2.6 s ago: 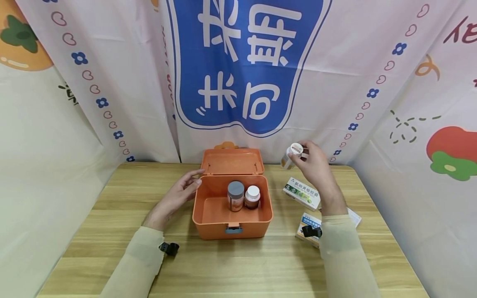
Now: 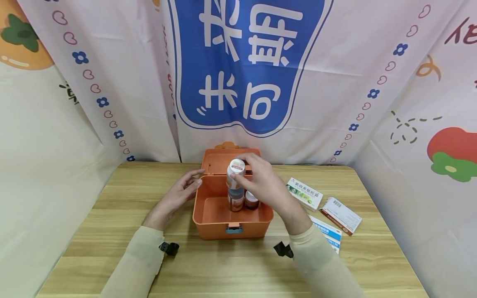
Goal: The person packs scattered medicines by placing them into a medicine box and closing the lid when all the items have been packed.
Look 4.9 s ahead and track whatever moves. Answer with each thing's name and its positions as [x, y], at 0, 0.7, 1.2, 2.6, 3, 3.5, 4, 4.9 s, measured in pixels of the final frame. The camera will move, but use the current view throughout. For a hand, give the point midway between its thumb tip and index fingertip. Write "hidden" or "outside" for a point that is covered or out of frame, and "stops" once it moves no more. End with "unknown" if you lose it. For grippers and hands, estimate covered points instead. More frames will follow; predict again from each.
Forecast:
white pill bottle with printed cap: [236, 173] [224, 180] [218, 184] [213, 196] [214, 197] [216, 199] [216, 199] [220, 195]
right hand: [227, 169] [215, 175] [210, 180] [204, 193] [205, 194] [207, 195] [208, 195] [213, 184]

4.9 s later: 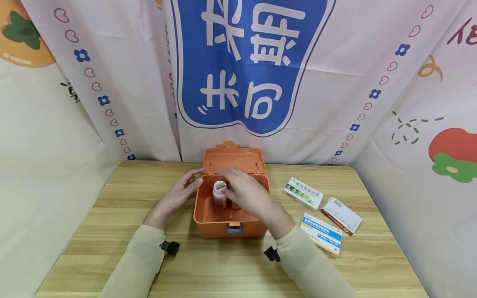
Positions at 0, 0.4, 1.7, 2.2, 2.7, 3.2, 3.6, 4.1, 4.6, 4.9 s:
right hand: [214, 184] [221, 177] [261, 161] [276, 161] [284, 163] [288, 168] [291, 173] [290, 181] [288, 189] [289, 189]

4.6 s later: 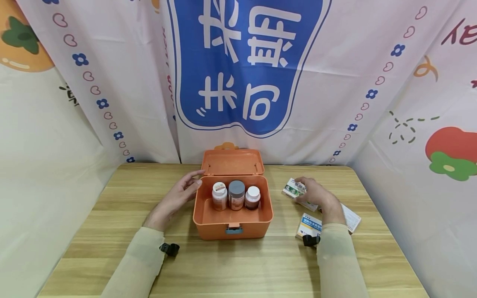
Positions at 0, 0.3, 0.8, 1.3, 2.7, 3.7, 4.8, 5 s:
green and white medicine carton: [300, 195] [300, 194] [300, 191] [298, 185] [278, 165] [256, 169] [236, 187] [233, 191]
right hand: [287, 190] [288, 190] [287, 186] [286, 178] [269, 165] [248, 170] [226, 189] [224, 193]

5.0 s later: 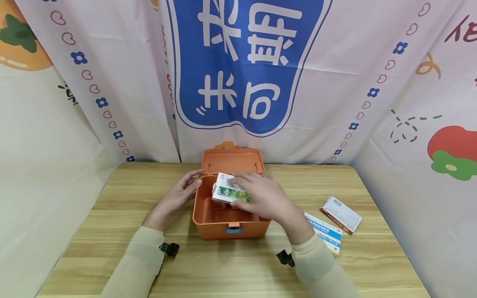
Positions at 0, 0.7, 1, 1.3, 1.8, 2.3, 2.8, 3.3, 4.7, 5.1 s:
green and white medicine carton: [233, 190] [228, 203] [226, 205] [226, 208] [223, 209] [219, 210] [219, 210] [219, 209] [223, 215] [223, 215]
right hand: [224, 192] [217, 205] [216, 208] [216, 213] [212, 215] [208, 215] [207, 216] [208, 214] [211, 219] [212, 220]

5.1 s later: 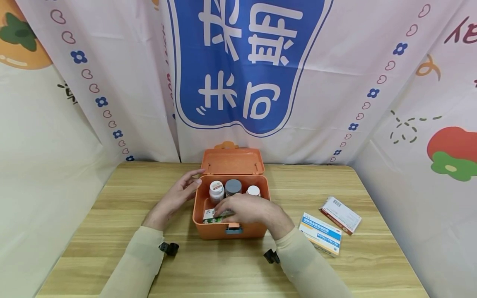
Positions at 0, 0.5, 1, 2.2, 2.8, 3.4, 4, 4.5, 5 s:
right hand: [212, 220] [212, 219] [216, 210] [249, 187] [275, 177] [290, 175] [305, 176] [315, 178] [322, 189]

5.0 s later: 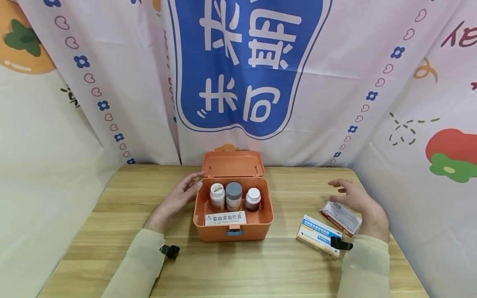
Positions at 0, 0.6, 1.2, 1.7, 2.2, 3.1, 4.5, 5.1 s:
white and dark red medicine carton: [341, 217] [341, 217] [341, 218] [340, 218] [339, 217] [331, 204] [318, 190] [305, 183]
right hand: [322, 190] [321, 202] [322, 208] [318, 208] [317, 209] [310, 197] [306, 186] [293, 180]

